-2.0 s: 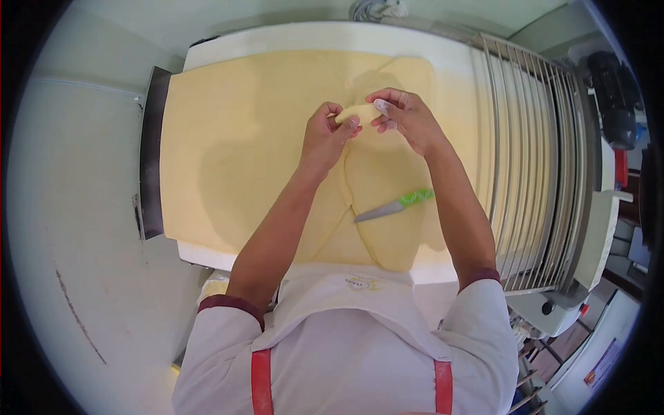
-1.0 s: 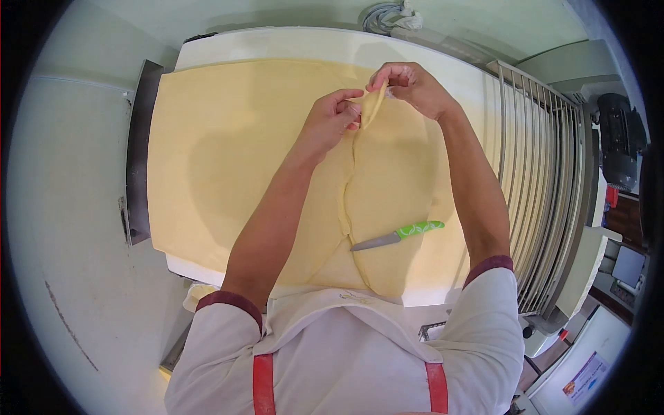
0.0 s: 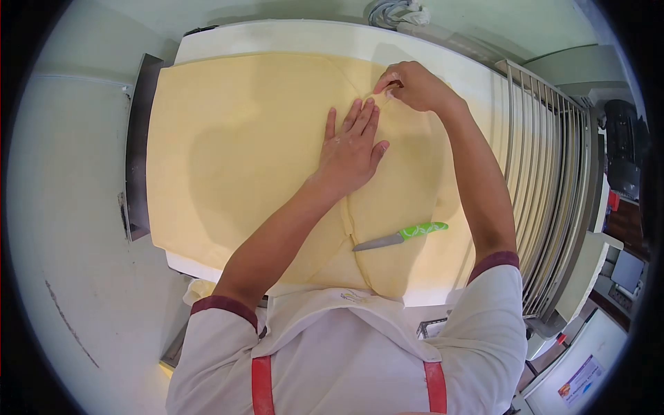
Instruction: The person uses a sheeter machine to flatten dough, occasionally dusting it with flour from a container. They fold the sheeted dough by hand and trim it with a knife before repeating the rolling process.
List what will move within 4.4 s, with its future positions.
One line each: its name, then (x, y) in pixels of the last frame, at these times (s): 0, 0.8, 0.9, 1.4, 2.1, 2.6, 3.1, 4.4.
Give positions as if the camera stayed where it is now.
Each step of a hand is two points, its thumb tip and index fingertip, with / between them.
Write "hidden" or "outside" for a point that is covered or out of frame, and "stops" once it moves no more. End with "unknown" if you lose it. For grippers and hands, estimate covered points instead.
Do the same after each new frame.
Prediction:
yellow dough sheet: (285, 166) (315, 244) stops
green-handled knife: (400, 236) (400, 236) (400, 236) (430, 317) hidden hidden hidden hidden
left hand: (383, 143)/(373, 106) (360, 133)/(368, 112) (359, 137)/(368, 114) (359, 147)/(370, 132) (360, 227)/(340, 188) (367, 253)/(345, 220) (368, 234)/(341, 197) (309, 198)/(289, 163)
right hand: (393, 90)/(382, 89) (451, 178)/(456, 157) (447, 207)/(453, 191) (437, 340)/(439, 336) (471, 272)/(471, 267) (472, 298)/(470, 294) (559, 350)/(564, 346) (563, 336)/(573, 334)

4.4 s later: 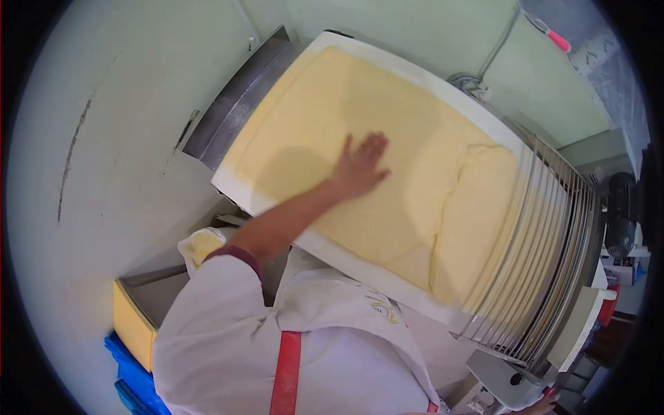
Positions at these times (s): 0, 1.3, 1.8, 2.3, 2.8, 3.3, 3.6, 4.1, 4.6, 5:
yellow dough sheet: (389, 187) (383, 168) (417, 192) (418, 183) (418, 170) (440, 171) (469, 192) (467, 206) (457, 214) (450, 209)
left hand: (387, 167)/(383, 137) (287, 103)/(293, 113) (432, 103)/(423, 100) (451, 103)/(443, 97) (454, 102)/(446, 100) (489, 93)/(476, 90) (537, 125)/(523, 122) (531, 155)/(521, 150) (511, 188)/(518, 165) (488, 190)/(493, 163)
right hand: (555, 378)/(565, 378) (260, 171)/(263, 150) (356, 232)/(376, 221) (375, 241)/(380, 229) (375, 228)/(381, 219) (394, 237)/(403, 217) (454, 273)/(461, 252) (464, 285)/(466, 270) (448, 308)/(464, 281) (572, 354)/(578, 343)

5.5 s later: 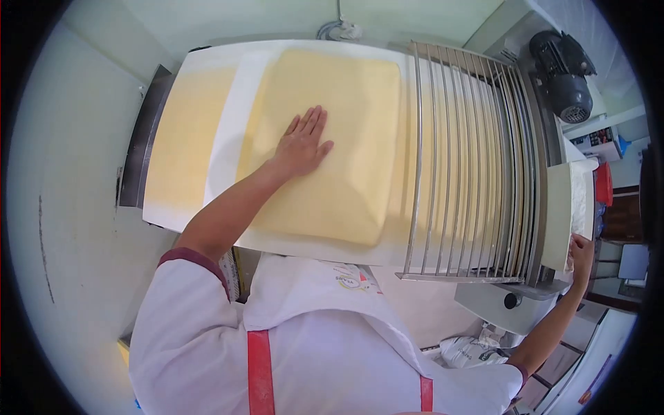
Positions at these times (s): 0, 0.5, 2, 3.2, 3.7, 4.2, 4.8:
yellow dough sheet: (327, 145) (321, 145) (327, 139) (277, 138) (283, 135) (301, 142) (313, 133)
left hand: (323, 139)/(316, 109) (276, 137)/(265, 109) (387, 74)/(392, 72) (201, 181)/(194, 158) (236, 145)/(227, 121) (307, 185)/(306, 150) (380, 184)/(371, 153)
right hand: (573, 239)/(571, 236) (471, 214)/(474, 197) (364, 224)/(374, 221) (357, 204)/(356, 190) (242, 128)/(253, 102) (374, 197)/(392, 188) (567, 291)/(578, 279)

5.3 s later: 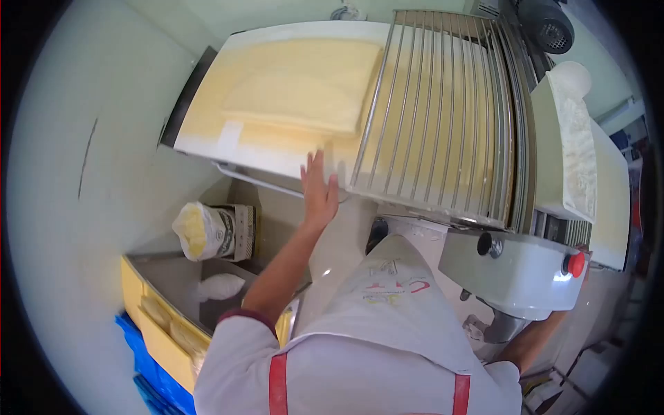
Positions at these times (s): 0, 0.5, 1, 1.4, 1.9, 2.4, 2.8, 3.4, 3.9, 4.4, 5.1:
yellow dough sheet: (301, 85) (301, 85) (301, 85) (301, 85) (301, 85) (301, 85) (301, 85) (301, 85) (301, 85) (528, 159) (371, 159)
gray sheeter adjustment lever: (502, 328) (502, 328) (503, 328) (507, 335) (520, 332) (505, 327) (502, 327) (504, 327) (508, 328) (504, 329) (503, 324)
left hand: (338, 179)/(322, 154) (480, 341)/(481, 326) (509, 327)/(509, 326) (508, 335)/(508, 327) (509, 335)/(510, 331) (507, 330)/(507, 326) (511, 329)/(510, 326) (506, 331)/(499, 322) (502, 331)/(494, 322) (495, 331)/(490, 326) (500, 328)/(497, 320)
right hand: (588, 256)/(577, 246) (582, 243)/(571, 231) (583, 256)/(574, 252) (575, 254)/(570, 242) (550, 316)/(556, 310) (481, 298)/(479, 265) (474, 285)/(481, 253) (490, 311)/(484, 283) (596, 216)/(600, 206) (572, 229)/(570, 214) (579, 248)/(569, 238)

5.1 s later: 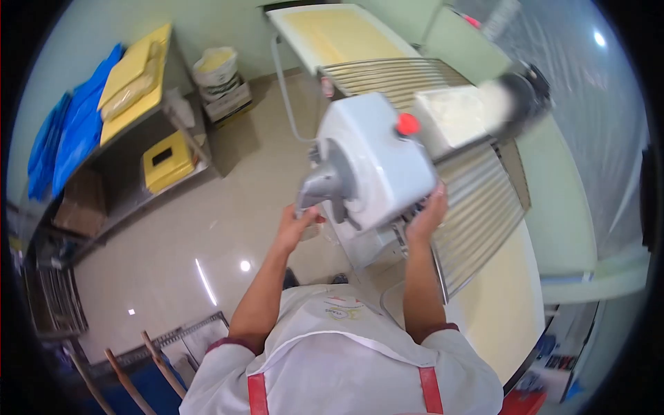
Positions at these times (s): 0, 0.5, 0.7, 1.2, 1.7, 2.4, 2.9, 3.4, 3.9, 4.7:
left hand: (314, 207)/(317, 213) (317, 206)/(315, 205) (317, 206)/(315, 202) (315, 213)/(314, 208) (316, 218)/(312, 216) (318, 206)/(313, 214) (316, 205)/(313, 211) (317, 205)/(315, 209) (315, 205)/(310, 203) (319, 196)/(309, 193)
right hand: (436, 189)/(430, 180) (445, 187)/(432, 182) (440, 188)/(437, 180) (419, 175)/(418, 160) (415, 173)/(411, 167) (350, 140)/(361, 113) (336, 102)/(337, 100) (328, 97)/(343, 102) (329, 97)/(346, 101) (432, 225)/(445, 201)

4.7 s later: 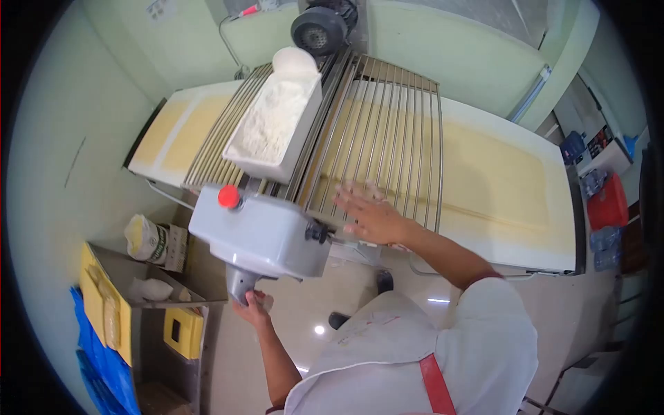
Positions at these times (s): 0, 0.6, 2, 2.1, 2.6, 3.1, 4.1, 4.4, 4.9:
yellow dough sheet: (441, 171) (443, 154) (202, 131) (202, 131) (202, 131) (202, 131) (202, 131) (202, 131) (246, 138)
left hand: (248, 292)/(249, 287) (241, 294)/(241, 289) (246, 292)/(248, 290) (247, 291)/(249, 289) (261, 291)/(261, 290) (258, 292)/(254, 294) (255, 305)/(250, 292) (160, 212)/(160, 207) (190, 141)/(188, 131)
right hand: (344, 224)/(334, 195) (409, 146)/(413, 125) (427, 171)/(427, 155) (370, 194)/(365, 175) (319, 196)/(313, 197) (308, 202)/(303, 206) (263, 215)/(262, 196) (264, 216)/(281, 202) (299, 223)/(321, 210)

